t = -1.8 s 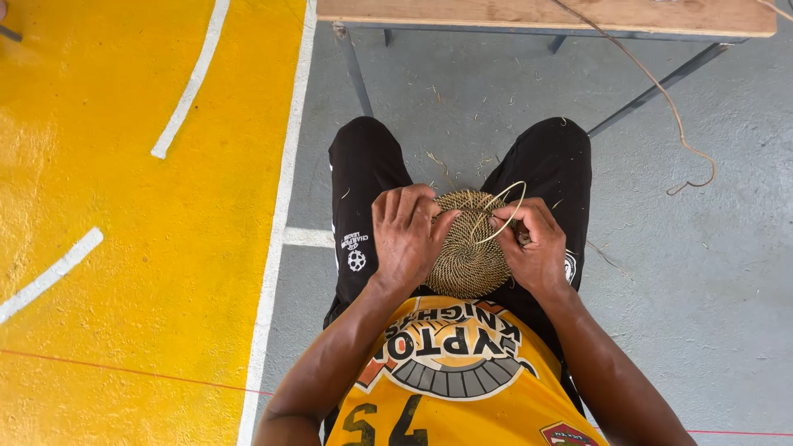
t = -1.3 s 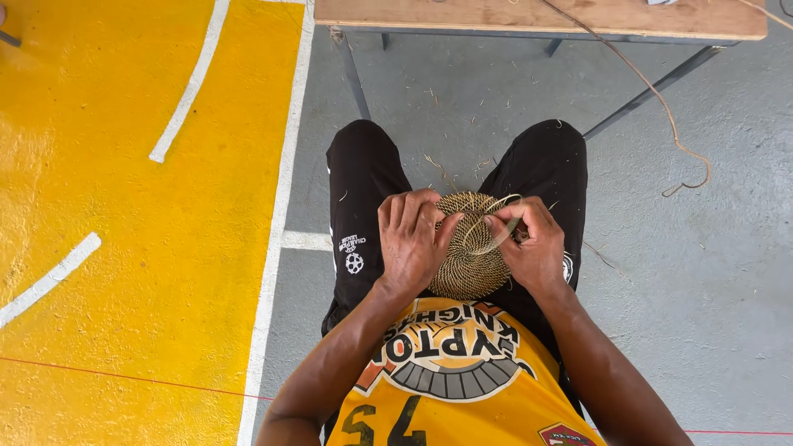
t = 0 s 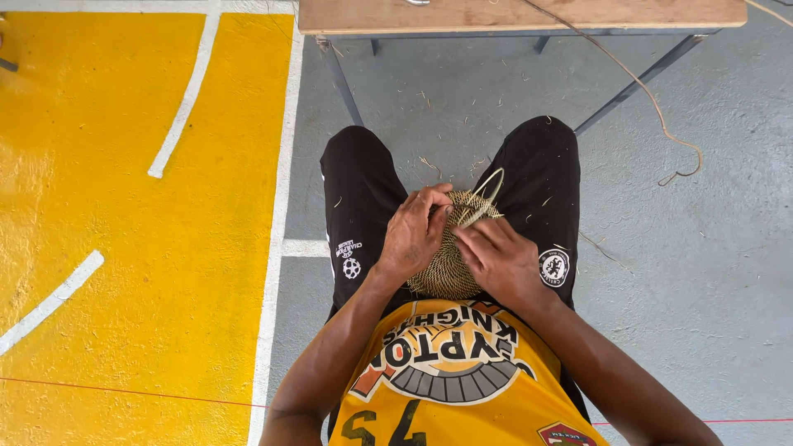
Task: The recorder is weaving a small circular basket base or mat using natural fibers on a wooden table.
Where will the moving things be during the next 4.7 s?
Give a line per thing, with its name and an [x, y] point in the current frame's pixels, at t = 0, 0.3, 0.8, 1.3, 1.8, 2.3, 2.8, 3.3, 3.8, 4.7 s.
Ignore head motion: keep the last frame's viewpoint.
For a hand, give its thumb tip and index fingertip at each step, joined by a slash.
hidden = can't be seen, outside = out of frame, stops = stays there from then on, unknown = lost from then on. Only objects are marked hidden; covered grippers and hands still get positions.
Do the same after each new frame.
pale weaving fiber strand: [493, 186] [499, 157] [475, 191] [443, 270] [471, 211] [539, 196] [498, 229] [510, 215] [504, 215] [476, 183]
blue-handled awl: hidden hidden hidden [494, 294] [544, 247] [592, 202] hidden hidden hidden hidden
right hand: [456, 243]/[458, 232] [462, 216]/[463, 208] [446, 254]/[447, 232] [419, 357]/[413, 339] [483, 200]/[481, 180] [606, 154]/[615, 149] [480, 195]/[475, 184] [478, 194]/[477, 188] [474, 198]/[474, 200] [462, 227]/[469, 224]

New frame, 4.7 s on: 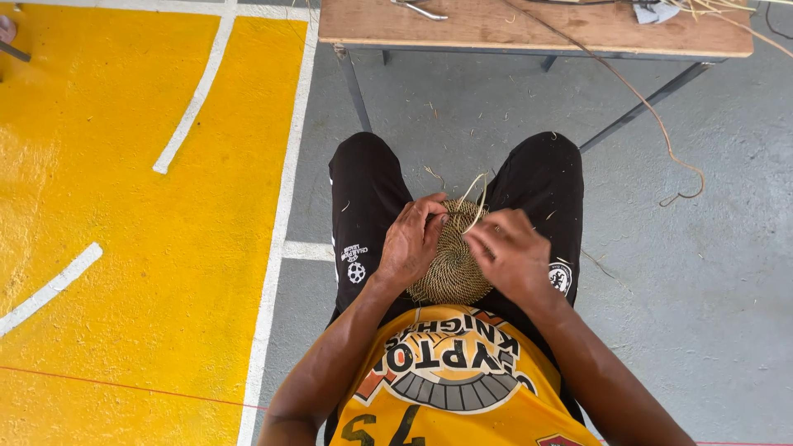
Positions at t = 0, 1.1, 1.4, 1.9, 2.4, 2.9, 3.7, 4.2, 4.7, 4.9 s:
pale weaving fiber strand: [480, 192] [467, 196] [458, 212] [481, 258] [456, 229] [499, 227] [503, 221] [493, 223] [481, 210] [486, 211]
left hand: [444, 217]/[440, 213] [443, 217]/[437, 213] [444, 217]/[437, 215] [446, 217]/[435, 214] [448, 227]/[446, 217] [448, 231]/[457, 217] [454, 228]/[459, 212] [459, 225]/[464, 209] [454, 221]/[456, 195] [458, 226]/[453, 213]
right hand: [464, 235]/[472, 232] [451, 247]/[448, 235] [453, 254]/[448, 260] [483, 283]/[487, 266] [477, 207]/[474, 194] [482, 204]/[483, 197] [474, 213]/[476, 211] [477, 216]/[479, 218] [482, 223]/[488, 217] [481, 228]/[489, 227]

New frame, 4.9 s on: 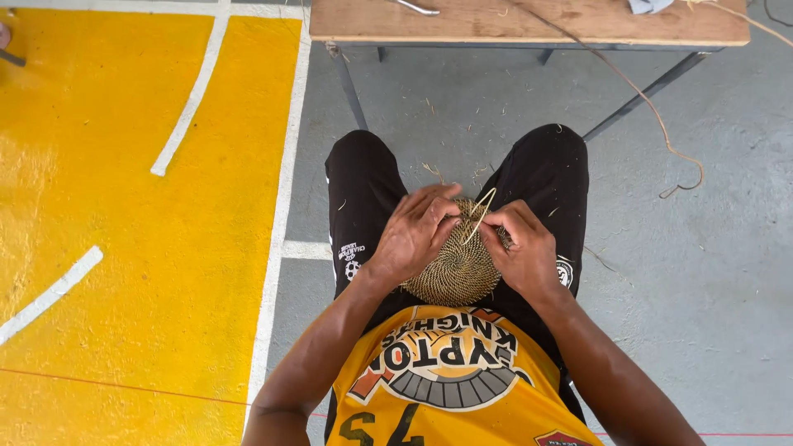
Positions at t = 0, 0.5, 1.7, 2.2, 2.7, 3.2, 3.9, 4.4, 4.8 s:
pale weaving fiber strand: [486, 207] [476, 211] [488, 167] [478, 171] [475, 186] [443, 269] [468, 230] [488, 227] [486, 227]
left hand: [458, 222]/[452, 209] [450, 217]/[440, 212] [441, 219]/[475, 207] [444, 218]/[468, 204] [446, 220]/[466, 201] [453, 215]/[463, 204] [451, 219]/[456, 204] stops
right hand: [480, 224]/[489, 223] [475, 226]/[482, 222] [473, 201]/[478, 200] [468, 223]/[470, 220] [457, 250]/[460, 227] [432, 309]/[422, 303] [485, 201]/[477, 190] [481, 199]/[487, 193] [478, 206]/[481, 199]

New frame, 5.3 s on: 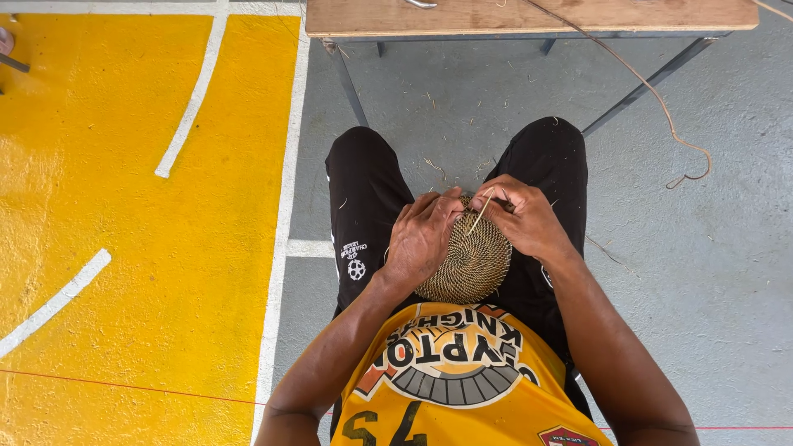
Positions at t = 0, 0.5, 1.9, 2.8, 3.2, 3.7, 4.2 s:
pale weaving fiber strand: [481, 213] [483, 189] [466, 190] [467, 220] [493, 213] [496, 215] [500, 213]
left hand: [458, 216]/[456, 203] [456, 210]/[458, 192] [443, 215]/[462, 196] [445, 213]/[453, 191] [451, 216]/[461, 183] stops
right hand: [479, 205]/[477, 205] [466, 225]/[472, 216] [449, 245]/[450, 220] [490, 192]/[488, 179] [487, 189]/[488, 183] stops

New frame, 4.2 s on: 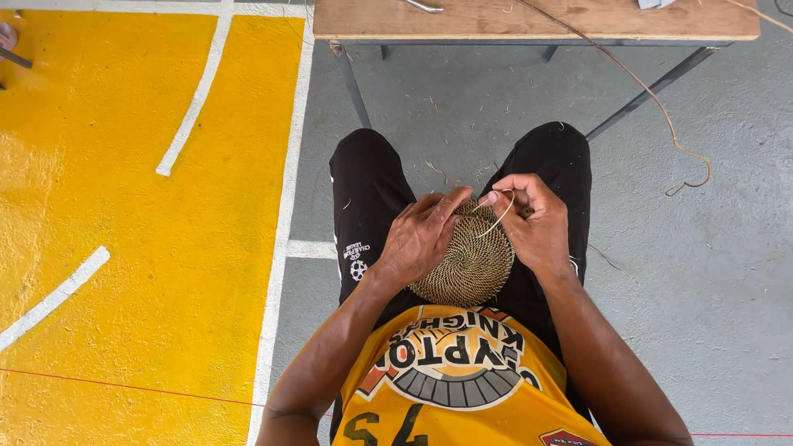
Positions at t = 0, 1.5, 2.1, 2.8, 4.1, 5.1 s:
round woven basket: [463, 253] [454, 247] [451, 251] [452, 251] [445, 251] [440, 217]
pale weaving fiber strand: [503, 214] [488, 205] [487, 207] [484, 179] [460, 205] [365, 185]
left hand: [454, 218]/[464, 185] [460, 208]/[459, 197] [458, 212]/[457, 205] [455, 207]/[452, 205] [448, 209]/[437, 207] [440, 162]/[438, 160]
right hand: [492, 196]/[497, 188] [491, 225]/[495, 223] [468, 232]/[479, 217] [475, 194]/[493, 188] [446, 253]/[436, 248] [506, 206]/[505, 230]

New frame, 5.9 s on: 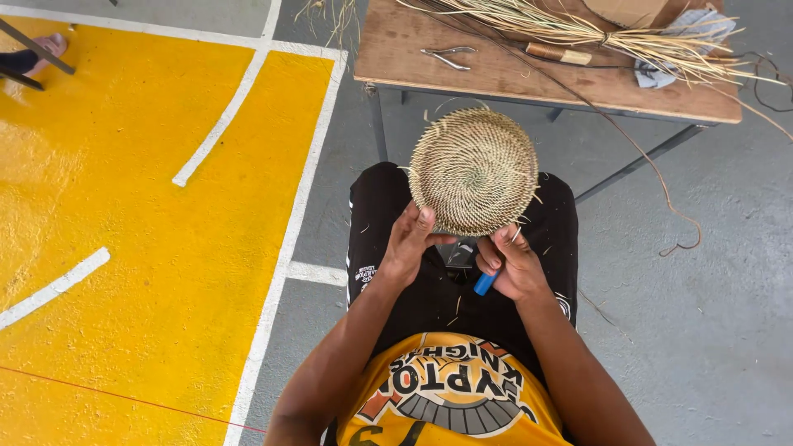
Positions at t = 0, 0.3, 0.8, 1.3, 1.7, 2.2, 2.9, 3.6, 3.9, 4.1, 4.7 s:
round woven basket: [473, 172] [477, 177] [468, 187] [433, 199] [431, 198] [402, 195] [398, 201] [439, 185] [455, 188] [471, 192] [450, 193]
pale weaving fiber strand: [404, 170] [425, 174] [460, 197] [499, 270] [505, 263] [416, 223] [398, 268] [484, 233] [529, 218] [557, 208] [500, 223]
blue-handled awl: [487, 280] [487, 284] [495, 284] hidden hidden hidden [452, 248] [509, 260] [513, 255] [516, 252] [523, 267]
left hand: [425, 209]/[439, 191] [432, 206]/[432, 182] [430, 200]/[423, 179] [429, 195]/[451, 185] [430, 188]/[447, 186] [391, 173]/[445, 168] [384, 178]/[440, 180] [394, 149]/[395, 139] [401, 157]/[403, 141] [390, 147]/[421, 149] [419, 177]/[427, 173]
right hand: [504, 232]/[503, 239] [505, 239]/[505, 246] [492, 244]/[492, 254] [429, 265]/[431, 244] [431, 264]/[433, 247] [426, 268]/[421, 249] [459, 252]/[454, 239] [493, 209]/[486, 200] [514, 202]/[507, 196] [527, 200]/[519, 192] [515, 213]/[510, 211]

